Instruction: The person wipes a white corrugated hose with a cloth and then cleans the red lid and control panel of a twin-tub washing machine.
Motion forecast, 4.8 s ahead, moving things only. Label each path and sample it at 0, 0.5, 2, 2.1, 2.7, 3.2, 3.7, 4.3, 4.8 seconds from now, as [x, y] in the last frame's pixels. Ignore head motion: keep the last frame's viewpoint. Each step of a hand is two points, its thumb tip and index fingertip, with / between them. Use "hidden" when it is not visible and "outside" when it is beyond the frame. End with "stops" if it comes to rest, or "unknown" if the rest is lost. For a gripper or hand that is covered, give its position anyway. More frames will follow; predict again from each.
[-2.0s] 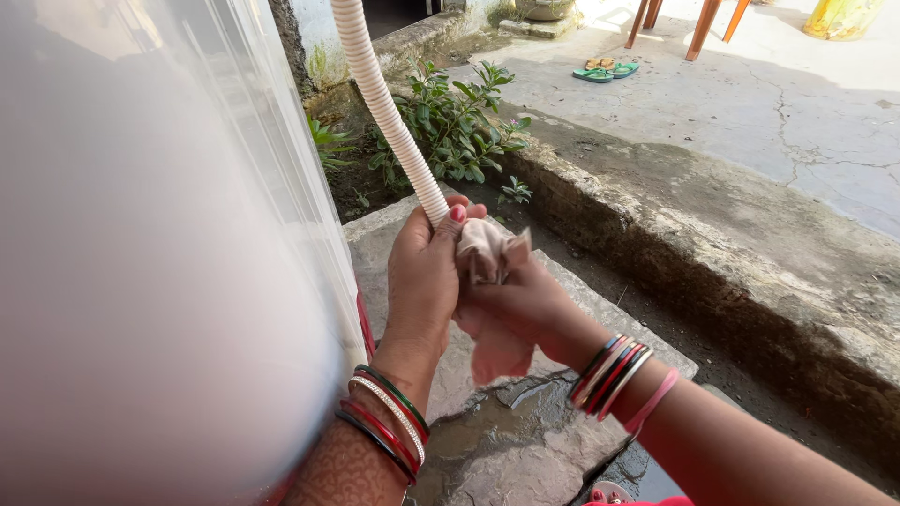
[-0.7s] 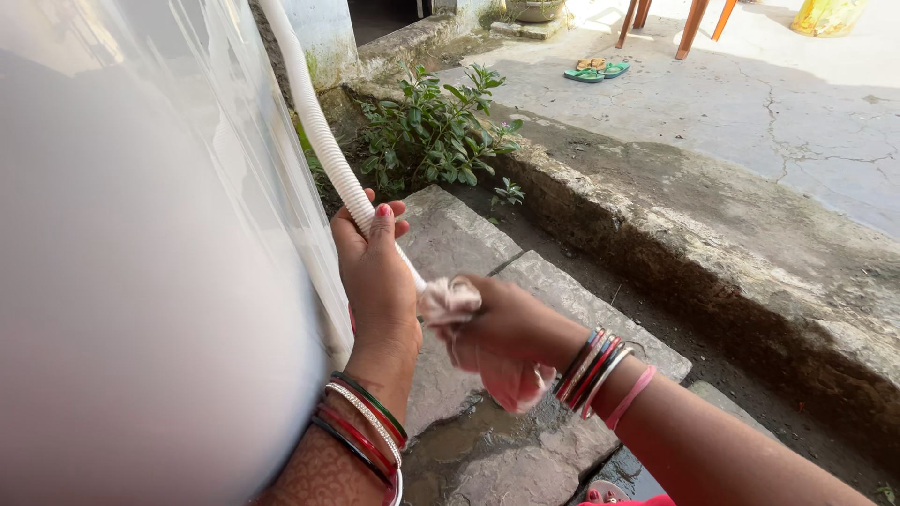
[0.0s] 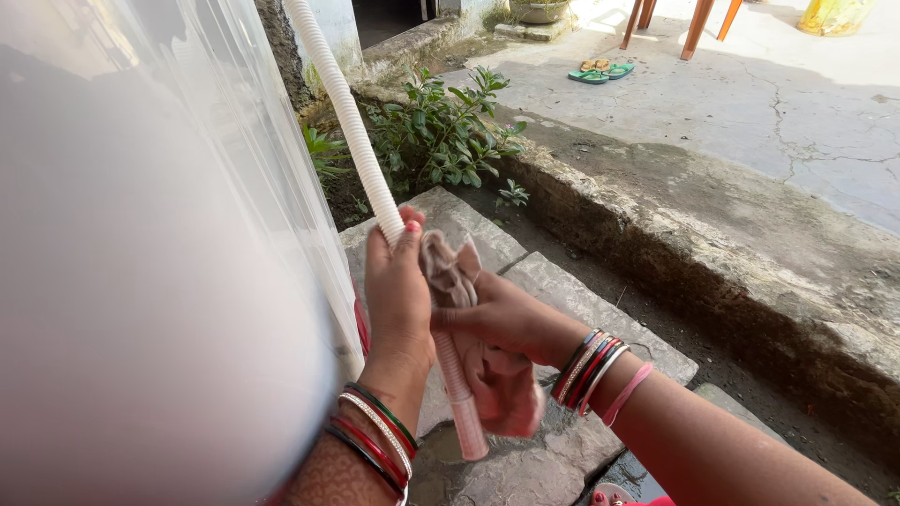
beige cleaning cloth: [478, 330] [454, 260] [337, 99] [318, 126] [484, 221] [442, 154] outside outside hidden
white corrugated hose: [373, 180] [382, 180] [434, 242] [437, 262] [394, 150] [227, 64] hidden hidden hidden
left hand: [406, 229]/[415, 214] [394, 212]/[400, 192] [448, 286]/[428, 238] [444, 280]/[436, 258] [482, 280]/[467, 259] [437, 212]/[445, 159] outside outside outside
right hand: [433, 325]/[442, 311] [458, 252]/[448, 233] [321, 111]/[342, 44] [319, 142]/[318, 77] [532, 211]/[534, 190] [463, 201]/[483, 129] outside outside unknown

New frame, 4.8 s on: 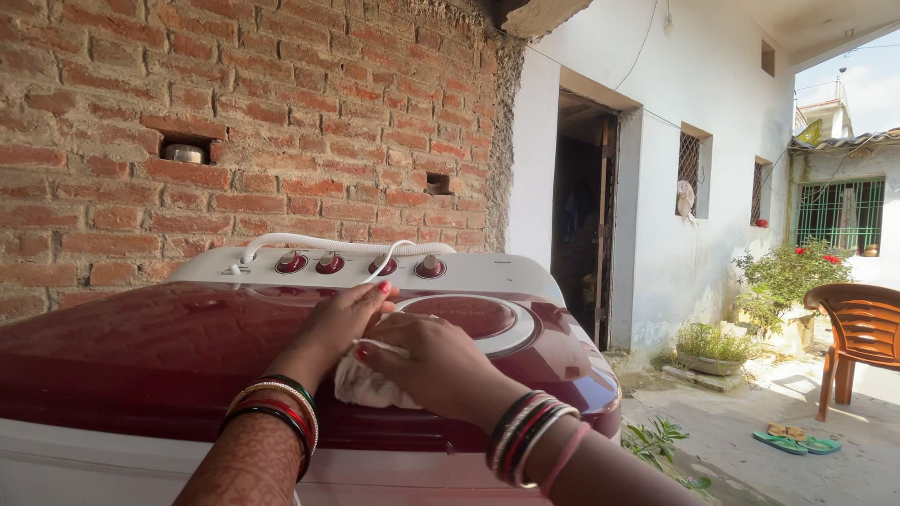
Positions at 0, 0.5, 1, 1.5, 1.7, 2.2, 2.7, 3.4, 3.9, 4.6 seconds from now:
beige cleaning cloth: [368, 382] [527, 316] [520, 290] [529, 297] [553, 337] [506, 298] [526, 298] [520, 290] [523, 316] [641, 404]
white power cord: [377, 274] [352, 294] stops
left hand: [387, 286]/[396, 296] [416, 320]/[417, 302] [506, 306]/[480, 297] [487, 295]/[471, 289] [483, 298]/[467, 292] [481, 299]/[470, 291] [487, 297]/[478, 291] [486, 297]/[477, 292] [482, 298]/[483, 293] [481, 307]/[486, 304]
right hand: [363, 352]/[369, 350] [534, 306]/[529, 291] [533, 300]/[523, 289] [541, 293]/[535, 280] [566, 302]/[540, 311] [516, 295]/[500, 288] [530, 291]/[522, 284] [525, 282]/[516, 284] [524, 309]/[515, 304] [624, 386]/[610, 392]

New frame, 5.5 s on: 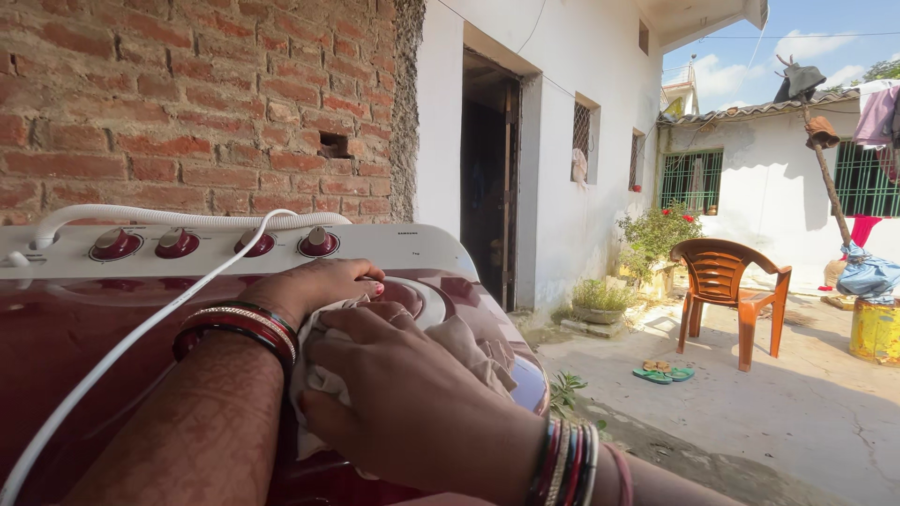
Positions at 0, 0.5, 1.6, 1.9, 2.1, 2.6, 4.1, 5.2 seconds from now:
beige cleaning cloth: [429, 358] [418, 348] [446, 266] [451, 291] [449, 309] [339, 349] [398, 265] [260, 272]
white power cord: [141, 333] [141, 333] [141, 333] [141, 333] [141, 333] [230, 262] [90, 215] [122, 270]
left hand: [388, 289]/[385, 282] [393, 300]/[389, 288] [389, 297]/[380, 288] [395, 295]/[384, 291] [394, 297]/[392, 289] [271, 272]/[280, 279] [231, 300]/[254, 302] [136, 329]/[161, 313]
right hand: [313, 415]/[312, 381] [425, 383]/[410, 349] [450, 268]/[450, 274] [463, 306]/[470, 288] [451, 326]/[456, 307] [249, 402]/[261, 375] [380, 274]/[405, 278] [272, 290]/[272, 271]

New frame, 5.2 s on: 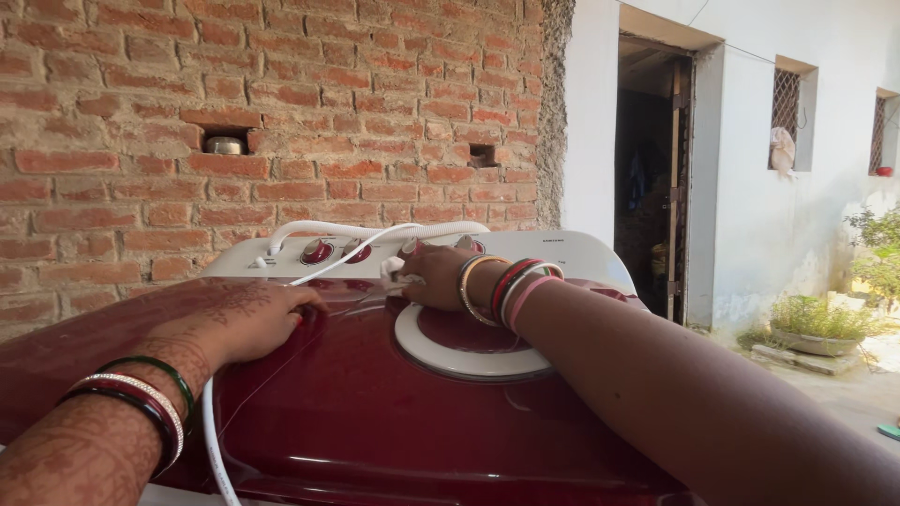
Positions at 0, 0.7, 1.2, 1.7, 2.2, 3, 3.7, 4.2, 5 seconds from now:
beige cleaning cloth: [395, 275] [425, 298] [444, 312] [308, 384] [440, 468] [392, 377] [570, 324] [435, 407] [580, 336]
white power cord: [302, 280] [327, 273] [353, 268] [188, 438] [333, 303] [340, 305] [332, 310] [336, 312] [347, 314]
left hand: [303, 320]/[320, 307] [350, 302]/[364, 302] [382, 275]/[370, 259] [295, 261]/[330, 288] [353, 327]/[347, 323] [340, 336]/[344, 327] [370, 337]/[363, 328] [362, 327]/[364, 327] [371, 336]/[365, 327]
right hand: [405, 293]/[404, 275] [485, 283]/[493, 291] [440, 307]/[403, 304] [289, 423]/[283, 384] [455, 454]/[414, 473] [361, 372]/[350, 342] [570, 327]/[581, 324] [400, 384]/[422, 344] [577, 316]/[581, 315]

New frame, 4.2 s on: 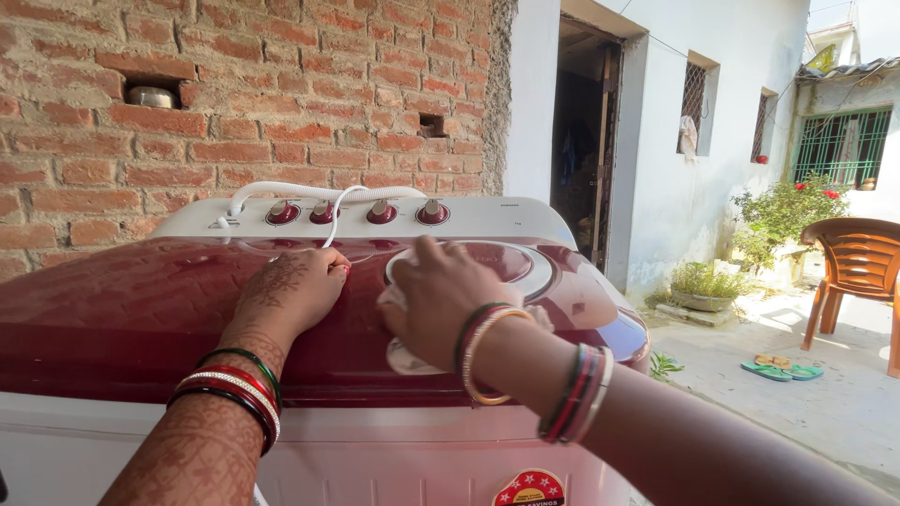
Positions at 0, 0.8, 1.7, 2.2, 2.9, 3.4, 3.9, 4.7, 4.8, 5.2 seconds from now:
beige cleaning cloth: [415, 330] [539, 275] [428, 252] [523, 263] [380, 344] [513, 266] [521, 235] [355, 291] [348, 292] [320, 301]
white power cord: [329, 239] [337, 239] [332, 235] [331, 239] [327, 229] [311, 228] [330, 222] [248, 320] [243, 318] [244, 278]
left hand: [343, 266]/[343, 269] [352, 274]/[344, 269] [350, 269]/[346, 264] [352, 271]/[349, 271] [313, 219]/[338, 244] [350, 269]/[337, 257] [320, 261]/[344, 248] [286, 225]/[304, 220] [280, 227]/[298, 219] [273, 231]/[286, 222]
right hand: [385, 310]/[402, 277] [537, 257]/[541, 257] [420, 255]/[433, 251] [524, 281]/[506, 259] [321, 389]/[285, 354] [495, 268]/[475, 255] [495, 242]/[488, 240] [306, 289]/[274, 276] [311, 289]/[270, 286] [309, 288]/[248, 283]

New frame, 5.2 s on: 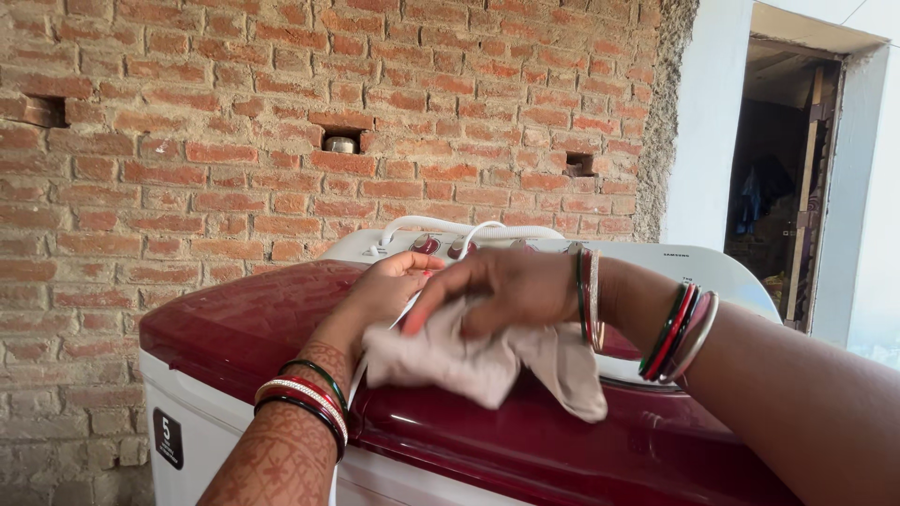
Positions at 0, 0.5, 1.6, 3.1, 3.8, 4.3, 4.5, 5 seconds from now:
beige cleaning cloth: [478, 358] [511, 327] [502, 414] [541, 433] [580, 404] [663, 444] [685, 436] [620, 425]
white power cord: [401, 316] [375, 343] [427, 298] [434, 301] [471, 273] [410, 345] [405, 349] [404, 349]
left hand: [431, 275]/[442, 267] [417, 282]/[438, 263] [436, 275]/[451, 267] [446, 278]/[461, 272] [455, 285]/[470, 281] stops
right hand: [470, 343]/[415, 330] [483, 325]/[457, 303] [418, 458]/[396, 408] [429, 467]/[399, 415] [449, 481]/[415, 427] outside/[543, 467] outside/[514, 443] [457, 497]/[435, 426]

